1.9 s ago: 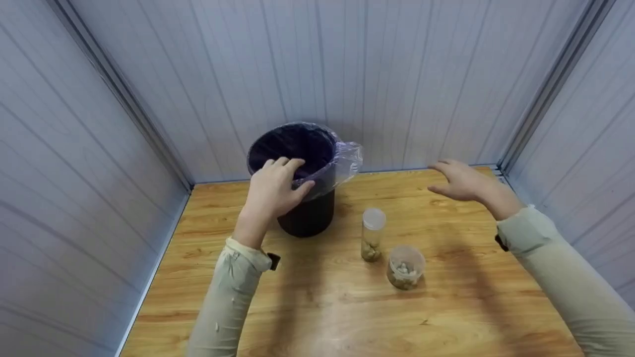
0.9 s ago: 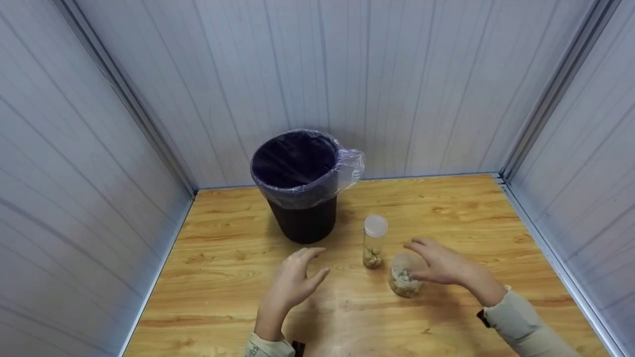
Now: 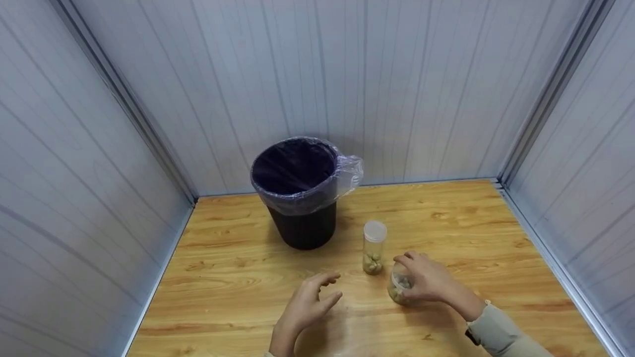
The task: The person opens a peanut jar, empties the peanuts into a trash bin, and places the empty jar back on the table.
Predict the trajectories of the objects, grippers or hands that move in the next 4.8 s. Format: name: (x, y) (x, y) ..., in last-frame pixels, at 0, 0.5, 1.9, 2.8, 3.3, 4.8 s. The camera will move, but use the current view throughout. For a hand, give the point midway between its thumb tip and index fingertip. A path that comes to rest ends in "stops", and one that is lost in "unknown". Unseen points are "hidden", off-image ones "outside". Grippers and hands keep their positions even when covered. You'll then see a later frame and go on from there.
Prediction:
short wide clear plastic jar: (401, 286) (390, 277) (368, 267) (364, 271) (365, 271) (359, 276)
large translucent round lid: (404, 274) (399, 269) (384, 259) (384, 264) (383, 267) (378, 272)
left hand: (338, 282) (343, 274) (352, 262) (354, 267) (353, 267) (348, 273)
right hand: (395, 274) (387, 267) (377, 249) (371, 257) (378, 258) (380, 249)

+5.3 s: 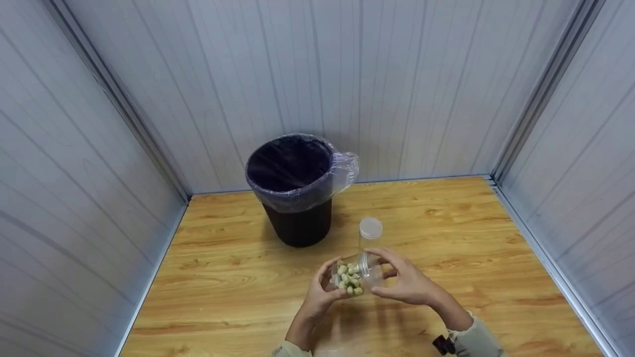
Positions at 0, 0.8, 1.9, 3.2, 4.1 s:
short wide clear plastic jar: (353, 276) (351, 280) (354, 287) (354, 293) (345, 290)
large translucent round lid: (372, 272) (390, 270) (429, 230) hidden (439, 234)
left hand: (342, 271) (337, 277) (337, 283) (339, 288) (328, 290)
right hand: (364, 267) (384, 269) (426, 228) (392, 185) (311, 176)

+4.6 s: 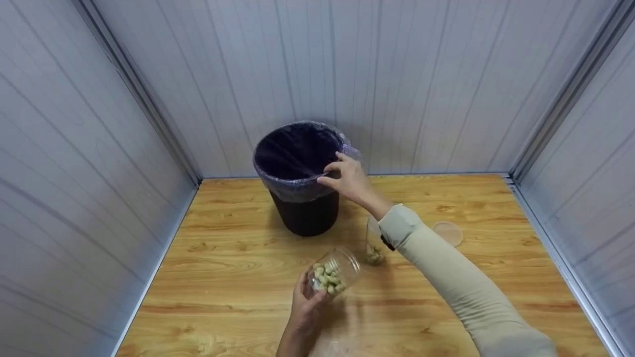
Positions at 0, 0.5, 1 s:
short wide clear plastic jar: (333, 273) (300, 213) (280, 167)
left hand: (319, 273) (284, 218) (265, 173)

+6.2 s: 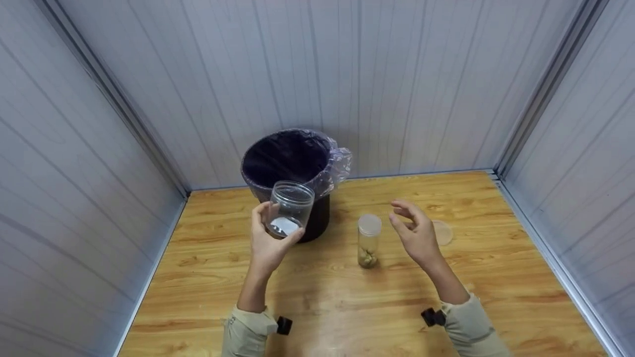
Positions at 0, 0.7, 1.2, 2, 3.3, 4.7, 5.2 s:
short wide clear plastic jar: (289, 209) (309, 236) (315, 250) (318, 258) stops
left hand: (283, 217) (307, 239) (313, 253) (315, 260) (309, 276) (339, 291) (339, 279)
right hand: (387, 208) (404, 236) (404, 247) (402, 256) (389, 232) (359, 223) (364, 223)

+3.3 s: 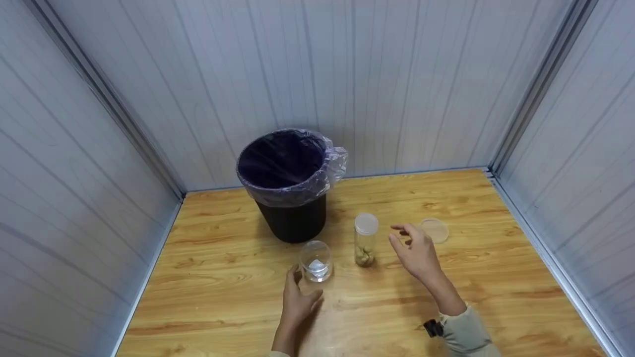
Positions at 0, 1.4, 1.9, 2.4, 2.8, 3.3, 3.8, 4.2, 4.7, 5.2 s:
tall narrow clear peanut jar: (365, 243) (363, 244) (362, 244) (363, 247) (361, 252) (360, 254) stops
small translucent round lid: (366, 222) (366, 223) (375, 224) (392, 228) (394, 234) (394, 237) (393, 240) stops
left hand: (306, 276) (336, 291) (337, 278) (322, 267) (320, 259) (323, 261) (321, 263) stops
right hand: (385, 231) (356, 222) (361, 222) (379, 224) (383, 230) (384, 232) (387, 230) (387, 232) (395, 230) (391, 225)

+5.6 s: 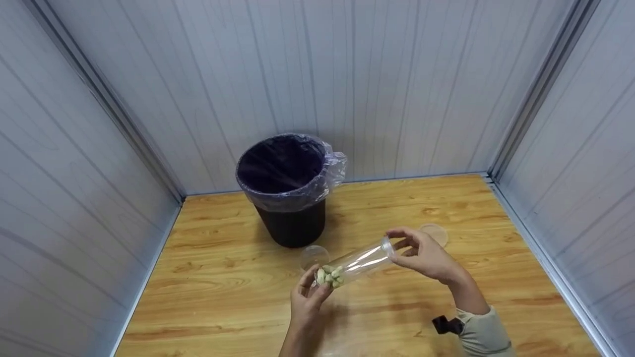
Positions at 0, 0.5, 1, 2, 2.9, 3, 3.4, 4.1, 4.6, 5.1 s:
tall narrow clear peanut jar: (354, 263) (353, 263) (353, 263) (354, 266) (354, 271) (353, 271) (353, 270) (352, 271) (348, 274) (345, 274)
small translucent round lid: (389, 248) (388, 248) (388, 249) (417, 255) (441, 263) (441, 264) (440, 266) hidden hidden hidden
left hand: (321, 273) (319, 273) (319, 274) (318, 276) (319, 279) (320, 279) (318, 280) (316, 282) (313, 284) (310, 284)
right hand: (385, 244) (390, 231) (384, 243) (409, 252) (435, 258) (435, 259) (435, 260) (423, 234) (379, 189) (322, 176)

